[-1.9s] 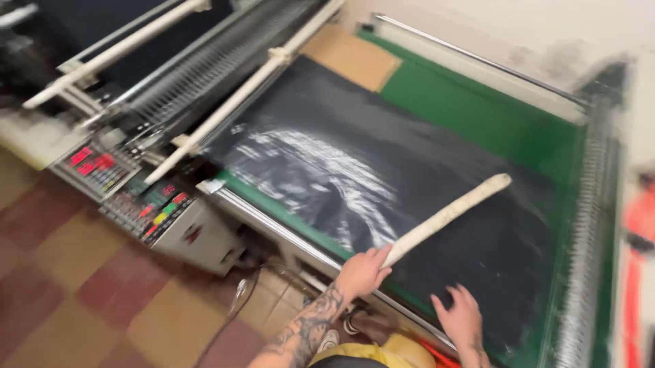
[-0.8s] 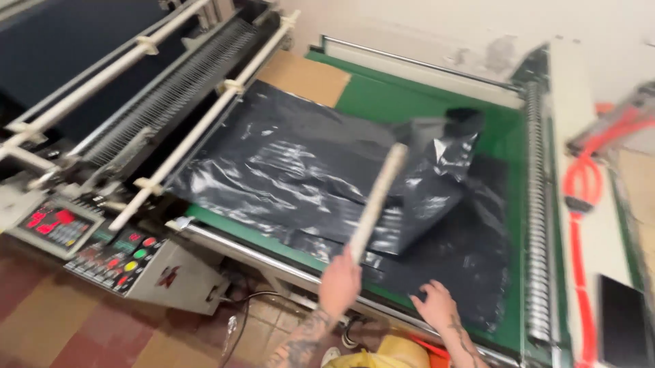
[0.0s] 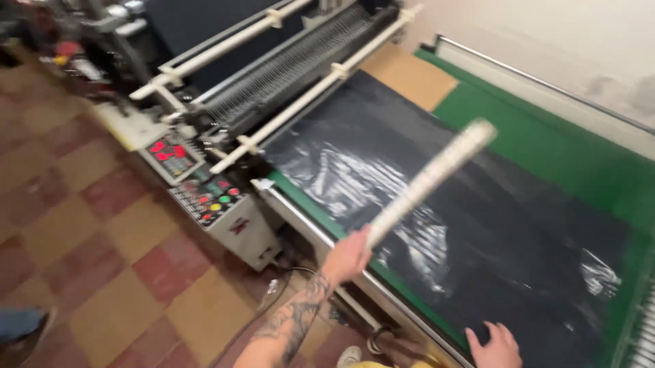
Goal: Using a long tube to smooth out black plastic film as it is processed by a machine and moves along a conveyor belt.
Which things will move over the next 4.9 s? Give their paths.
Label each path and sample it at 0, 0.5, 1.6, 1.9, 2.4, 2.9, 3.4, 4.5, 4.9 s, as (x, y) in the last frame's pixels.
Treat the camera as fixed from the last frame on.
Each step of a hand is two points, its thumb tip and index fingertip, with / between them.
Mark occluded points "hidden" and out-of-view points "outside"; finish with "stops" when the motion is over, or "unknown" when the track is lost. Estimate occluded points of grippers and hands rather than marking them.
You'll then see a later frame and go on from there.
long whitish tube: (401, 206) (314, 173) (450, 239) (323, 172) (355, 209) (506, 300) (488, 297) (315, 171) (315, 172)
left hand: (370, 253)/(369, 227) (322, 209)/(306, 190) (406, 277)/(410, 251) (333, 219)/(316, 200) (356, 234)/(347, 210) (462, 332)/(472, 304) (442, 322)/(453, 295) (324, 221)/(305, 205) (323, 222)/(305, 206)
right hand: (469, 328)/(486, 324) (465, 334)/(482, 332) (482, 334)/(497, 333) (478, 332)/(498, 330) (471, 332)/(492, 334) (483, 331)/(505, 340) (534, 362)/outside (469, 350)/outside (470, 351)/outside

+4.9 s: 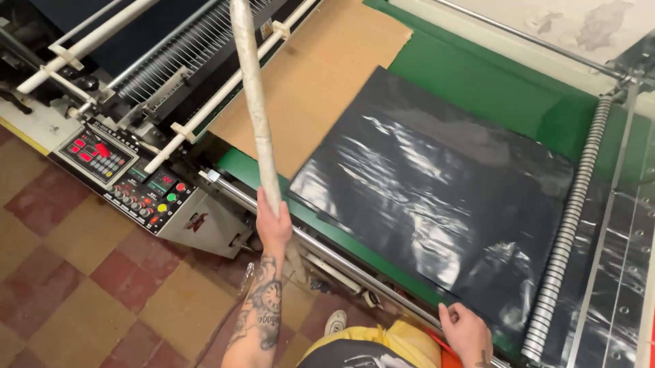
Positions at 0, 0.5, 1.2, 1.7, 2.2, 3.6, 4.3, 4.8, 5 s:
long whitish tube: (264, 148) (278, 151) (268, 158) (419, 239) (424, 224) (244, 138) (457, 246) (372, 188) (273, 158)
left hand: (282, 202)/(260, 188) (287, 197)/(268, 182) (287, 195)/(264, 182) (405, 269)/(401, 240) (396, 265)/(396, 234) (263, 184)/(241, 169) (424, 283)/(429, 256) (350, 236)/(345, 212) (285, 204)/(272, 192)
right hand: (442, 304)/(449, 326) (442, 303)/(450, 325) (443, 306)/(448, 321) (439, 304)/(445, 318) (442, 294)/(451, 285) (438, 280)/(455, 270) (448, 281)/(455, 292) (441, 283)/(457, 277) (440, 282)/(458, 277)

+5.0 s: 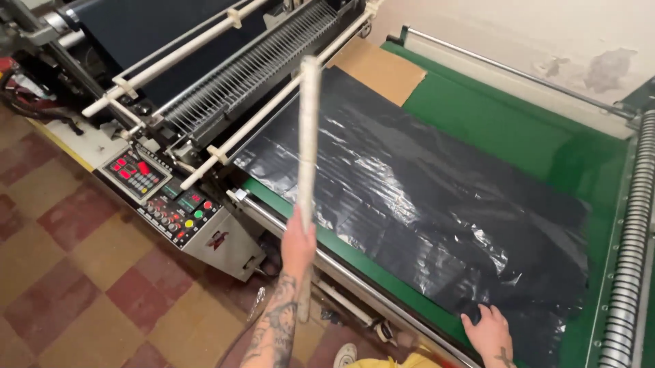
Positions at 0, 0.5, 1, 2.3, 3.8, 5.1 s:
long whitish tube: (306, 179) (292, 173) (467, 290) (318, 181) (285, 167) (291, 169)
left hand: (315, 222)/(303, 210) (303, 210)/(288, 193) (447, 315)/(452, 291) (320, 224)/(308, 203) (294, 208)/(278, 195) (302, 215)/(285, 200)
right hand: (462, 311)/(480, 307) (461, 315)/(477, 306) (454, 326)/(454, 328) (453, 322)/(469, 309) (460, 328)/(476, 318) (461, 315)/(491, 308)

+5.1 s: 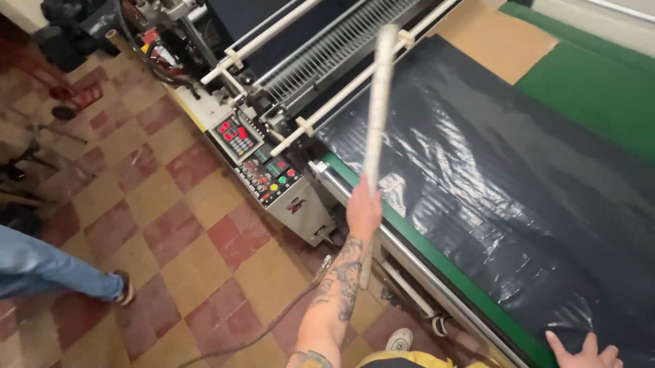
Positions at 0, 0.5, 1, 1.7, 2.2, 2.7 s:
long whitish tube: (375, 143) (390, 174) (565, 332) (381, 148) (409, 160) (594, 336)
left hand: (379, 192)/(364, 174) (390, 205)/(382, 185) (526, 348)/(548, 322) (387, 191)/(369, 174) (400, 203)/(393, 182) (520, 346)/(542, 323)

